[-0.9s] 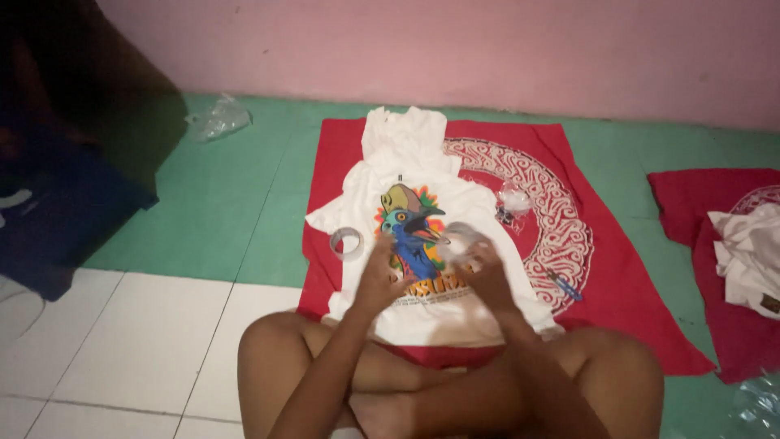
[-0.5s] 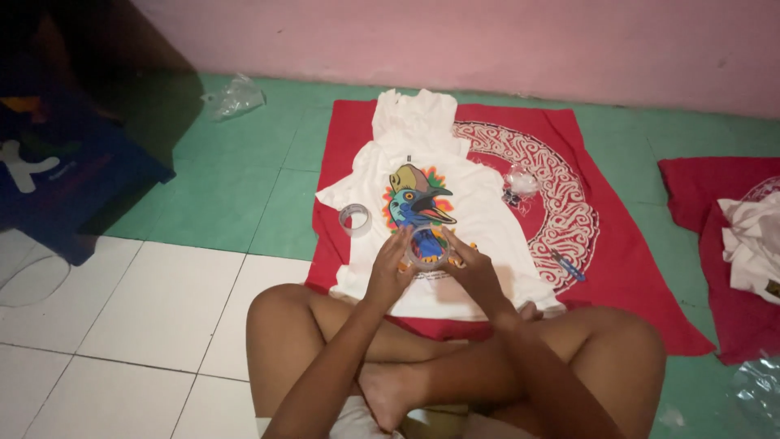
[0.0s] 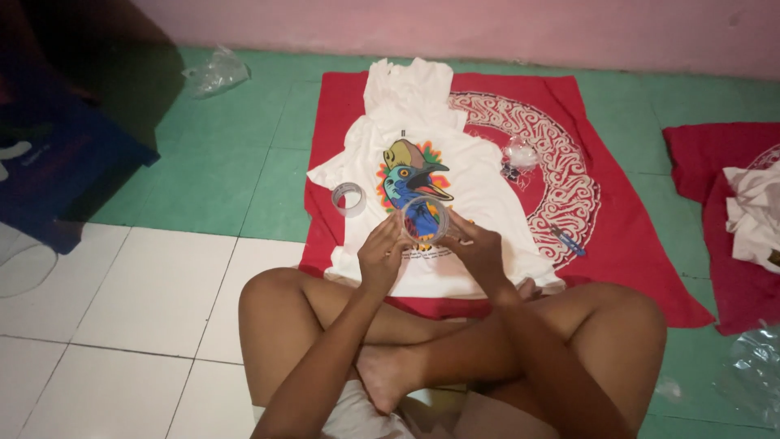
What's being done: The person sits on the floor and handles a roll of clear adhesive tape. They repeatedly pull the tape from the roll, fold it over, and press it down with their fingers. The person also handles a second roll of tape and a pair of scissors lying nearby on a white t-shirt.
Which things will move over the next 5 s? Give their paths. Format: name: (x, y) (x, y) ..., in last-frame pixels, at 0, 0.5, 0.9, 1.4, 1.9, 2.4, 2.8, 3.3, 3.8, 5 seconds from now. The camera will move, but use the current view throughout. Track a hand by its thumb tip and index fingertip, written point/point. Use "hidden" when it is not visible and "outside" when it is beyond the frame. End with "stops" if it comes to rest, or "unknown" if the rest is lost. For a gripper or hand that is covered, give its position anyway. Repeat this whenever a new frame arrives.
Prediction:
roll of clear adhesive tape: (423, 222) (422, 218) (421, 212) (418, 224) (415, 218) (401, 218) (412, 218) (410, 214) (403, 221) (401, 223)
left hand: (415, 239)/(403, 218) (420, 238)/(399, 220) (419, 235)/(394, 210) (426, 244)/(394, 209) (425, 244)/(396, 205) (420, 249)/(382, 213) (417, 245)/(391, 215) (416, 237)/(388, 201) (418, 246)/(383, 211) (405, 229)/(388, 212)
right hand: (435, 244)/(450, 210) (436, 256)/(448, 201) (428, 243)/(447, 203) (420, 256)/(440, 213) (419, 240)/(441, 224) (416, 232)/(427, 215) (432, 225)/(437, 220) (424, 227)/(433, 217) (422, 239)/(427, 218) (419, 226)/(419, 219)

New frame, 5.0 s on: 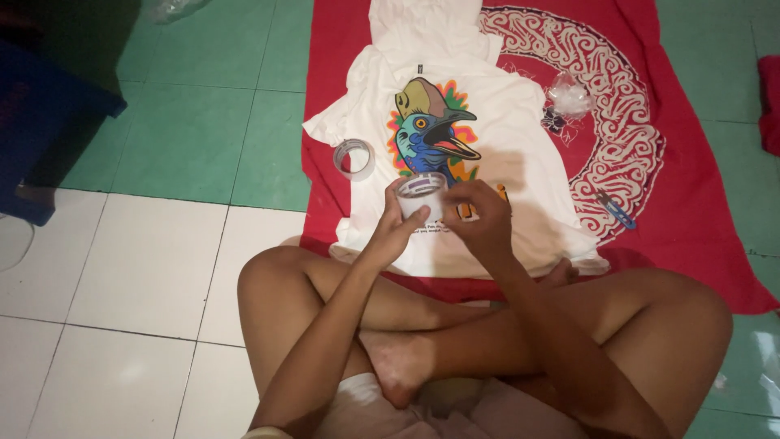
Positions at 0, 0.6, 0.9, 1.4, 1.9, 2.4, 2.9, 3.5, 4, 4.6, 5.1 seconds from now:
roll of clear adhesive tape: (422, 198) (424, 198) (424, 197) (431, 207) (432, 205) (430, 205) (420, 195) (418, 210) (420, 214) (430, 207) (426, 208)
left hand: (427, 205)/(405, 178) (415, 202)/(405, 175) (417, 203)/(407, 177) (413, 207)/(422, 179) (408, 205)/(424, 173) (408, 205)/(412, 172) (394, 219)/(394, 174) (415, 261)/(394, 178) (425, 263)/(386, 183) (431, 247)/(407, 177) (441, 244)/(404, 193)
right hand: (445, 206)/(446, 199) (439, 207)/(445, 198) (444, 205)/(446, 196) (443, 220)/(442, 175) (448, 227)/(443, 172) (441, 233)/(449, 196) (432, 223)/(456, 186) (436, 238)/(451, 230) (446, 249)/(457, 207) (456, 226)/(456, 207) (436, 228)/(435, 179)

